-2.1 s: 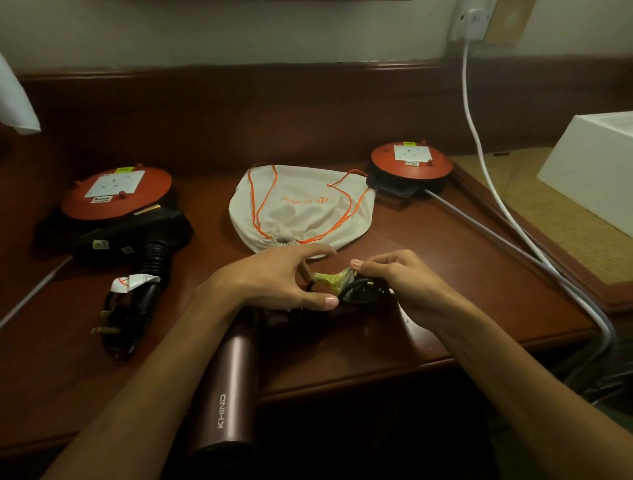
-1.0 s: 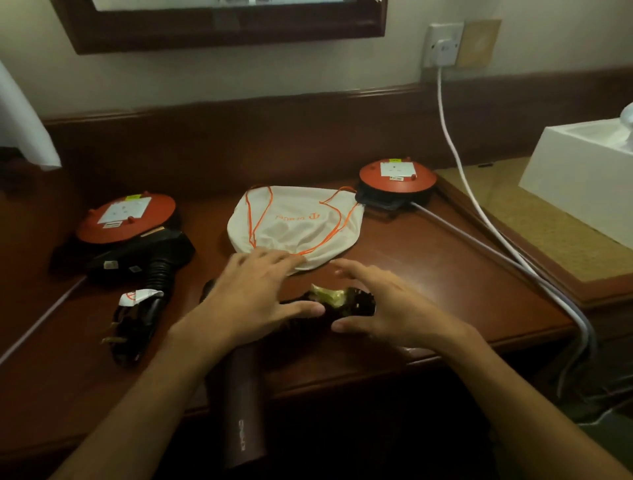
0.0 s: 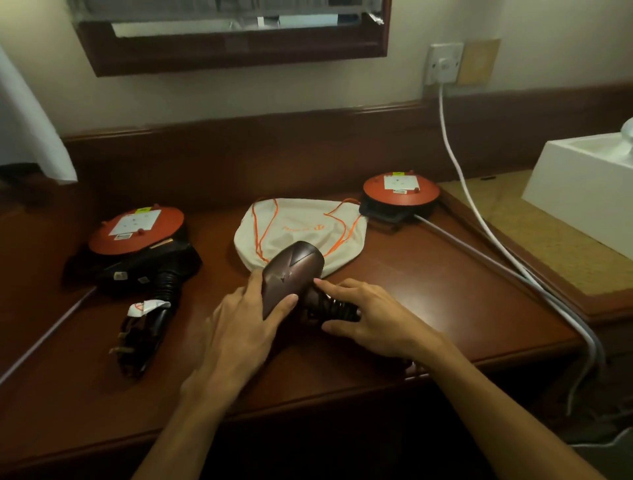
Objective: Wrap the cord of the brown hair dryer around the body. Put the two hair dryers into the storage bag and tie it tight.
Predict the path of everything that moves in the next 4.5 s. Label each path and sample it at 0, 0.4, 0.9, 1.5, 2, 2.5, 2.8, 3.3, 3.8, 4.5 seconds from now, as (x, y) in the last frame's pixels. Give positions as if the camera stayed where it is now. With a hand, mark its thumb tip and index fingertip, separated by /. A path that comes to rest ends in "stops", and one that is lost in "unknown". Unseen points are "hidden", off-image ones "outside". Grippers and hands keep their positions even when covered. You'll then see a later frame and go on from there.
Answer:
brown hair dryer with wrapped cord: (295, 275) (414, 240) (442, 225) (436, 231) (440, 226) stops
white drawstring bag with orange strings: (301, 228) (301, 228) (301, 228) (301, 228) (288, 239) (270, 229) (270, 227) (272, 229) (272, 226) (267, 228)
left hand: (294, 290)/(263, 260) (412, 253)/(388, 234) (432, 228)/(414, 208) (359, 273)/(352, 235) (284, 282)/(277, 275) (286, 259)/(272, 249) (284, 257)/(280, 251) (259, 246)/(255, 243) (242, 250)/(257, 247) (212, 249)/(221, 247)
right hand: (325, 322)/(316, 271) (430, 283)/(435, 245) (450, 251)/(466, 226) (445, 257)/(462, 231) (289, 278)/(290, 265) (285, 259)/(300, 261) (286, 258)/(293, 255) (310, 238)/(314, 241) (320, 235)/(314, 229) (324, 231)/(322, 222)

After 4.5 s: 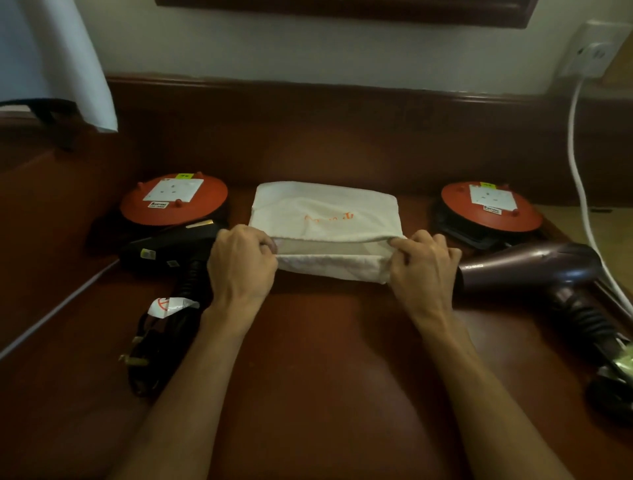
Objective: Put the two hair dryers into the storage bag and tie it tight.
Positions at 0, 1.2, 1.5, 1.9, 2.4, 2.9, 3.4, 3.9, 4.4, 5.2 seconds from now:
brown hair dryer with wrapped cord: (550, 269) (550, 269) (550, 269) (550, 269) (550, 269) (538, 271) (538, 268) (377, 296) (396, 271) (394, 260)
white drawstring bag with orange strings: (326, 228) (333, 229) (334, 230) (332, 256) (327, 257) (328, 250) (343, 261) (367, 245) (347, 284) (349, 279)
left hand: (258, 243)/(268, 241) (251, 229)/(249, 210) (244, 247)/(249, 245) (242, 293)/(253, 266) (281, 280)/(281, 283) (355, 298)/(346, 292) (368, 255)/(363, 256) (398, 250)/(397, 252) (442, 247)/(437, 248) (445, 220)/(437, 219)
right hand: (399, 247)/(396, 233) (443, 244)/(432, 234) (444, 253)/(434, 240) (463, 285)/(447, 279) (400, 311)/(398, 292) (536, 323)/(557, 253) (550, 329)/(578, 247) (410, 349)/(408, 271) (397, 295)/(396, 263) (384, 274)/(390, 263)

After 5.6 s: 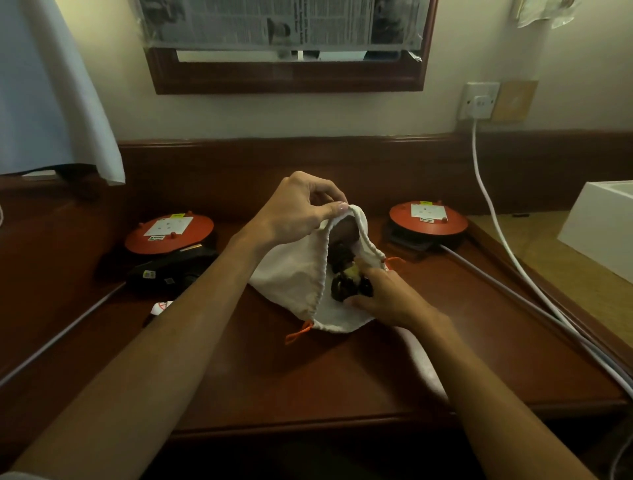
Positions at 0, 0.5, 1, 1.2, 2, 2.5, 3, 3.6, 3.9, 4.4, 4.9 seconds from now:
white drawstring bag with orange strings: (307, 272) (314, 269) (316, 258) (316, 258) (298, 247) (301, 243) (291, 248) (274, 233) (274, 232) (270, 223) (274, 244)
left hand: (348, 206)/(346, 208) (351, 213)/(350, 213) (345, 280)/(328, 265) (334, 300)/(322, 271) (334, 283)/(327, 255) (327, 266)/(330, 270) (339, 296)/(324, 269) (305, 268)/(274, 244) (306, 268)/(269, 246) (305, 268)/(271, 248) (293, 263)/(286, 256)
right hand: (348, 299)/(348, 267) (365, 272)/(376, 269) (378, 270)/(374, 277) (397, 271)/(392, 247) (351, 279)/(355, 275) (355, 282)/(362, 288) (330, 259)/(332, 252) (286, 252)/(272, 222) (281, 250)/(269, 222) (296, 234)/(296, 210) (332, 261)/(329, 250)

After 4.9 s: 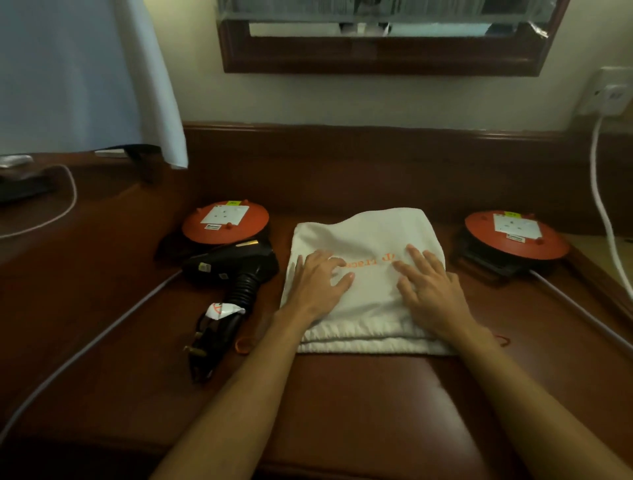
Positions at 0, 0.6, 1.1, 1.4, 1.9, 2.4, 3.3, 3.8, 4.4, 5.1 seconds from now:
black hair dryer with wrapped cord: (237, 282) (231, 273) (390, 250) (432, 271) (380, 338) (361, 328) (354, 303) hidden hidden hidden
white drawstring bag with orange strings: (366, 282) (346, 355) (346, 355) (360, 313) (404, 301) (410, 309) (405, 330) (387, 299) (399, 296) (378, 294)
left hand: (354, 273)/(345, 262) (255, 301)/(238, 263) (370, 287)/(378, 249) (362, 334)/(352, 312) (357, 255)/(356, 256) (363, 239)/(360, 238) (378, 253)/(375, 253) (371, 335)/(361, 317) (363, 302)/(358, 295) (294, 322)/(288, 316)
right hand: (400, 277)/(395, 262) (371, 312)/(373, 305) (384, 293)/(371, 274) (449, 317)/(431, 291) (423, 383)/(401, 330) (394, 375)/(384, 313) (347, 348)/(359, 275) (423, 335)/(430, 328) (399, 323)/(425, 292) (467, 339)/(467, 339)

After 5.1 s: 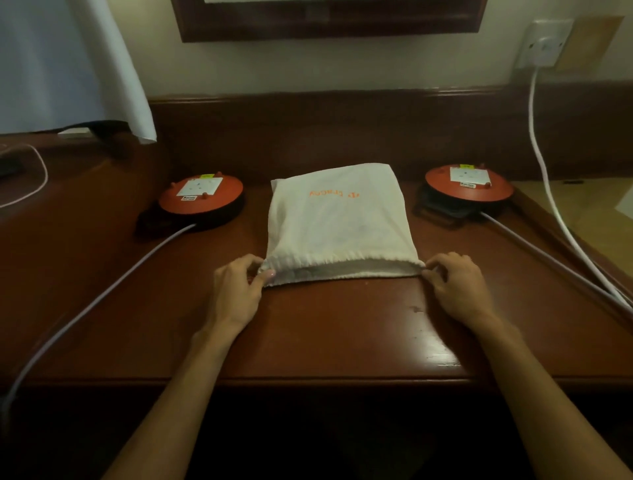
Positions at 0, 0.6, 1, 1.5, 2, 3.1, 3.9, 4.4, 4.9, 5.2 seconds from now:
white drawstring bag with orange strings: (338, 226) (336, 221) (336, 222) (334, 217) (332, 216) (331, 218) (326, 229) (329, 228) (327, 233) (332, 234)
left hand: (274, 271)/(267, 267) (238, 278)/(240, 272) (277, 279)/(270, 269) (233, 272)/(245, 253) (282, 264)/(272, 272) (313, 271)/(305, 281) (249, 270)/(219, 280) (286, 161)/(276, 142) (309, 184)/(306, 177) (312, 193)/(304, 182)
right hand: (424, 270)/(425, 270) (462, 281)/(462, 270) (402, 270)/(407, 278) (431, 263)/(438, 248) (379, 260)/(386, 272) (354, 263)/(357, 278) (455, 276)/(474, 292) (391, 144)/(392, 145) (338, 197)/(352, 176) (343, 217)/(354, 197)

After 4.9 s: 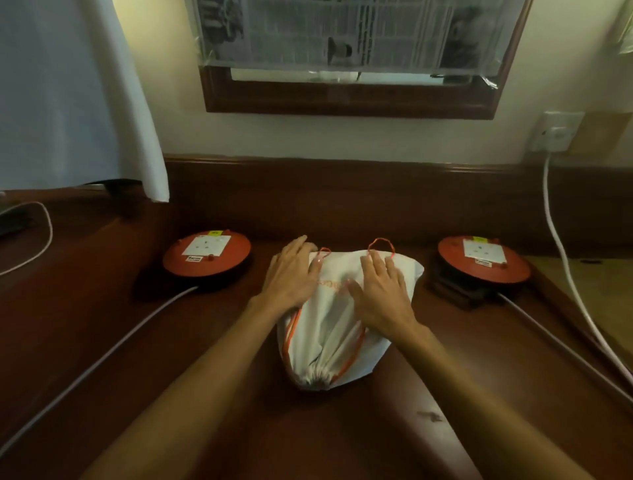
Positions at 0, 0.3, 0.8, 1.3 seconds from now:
white drawstring bag with orange strings: (336, 312) (341, 311) (342, 307) (338, 274)
left hand: (320, 258)/(317, 248) (322, 268)/(314, 252) (324, 290)/(313, 265) (320, 261)/(309, 238)
right hand: (350, 275)/(365, 252) (354, 294)/(366, 270) (360, 304)/(364, 279) (353, 269)/(358, 252)

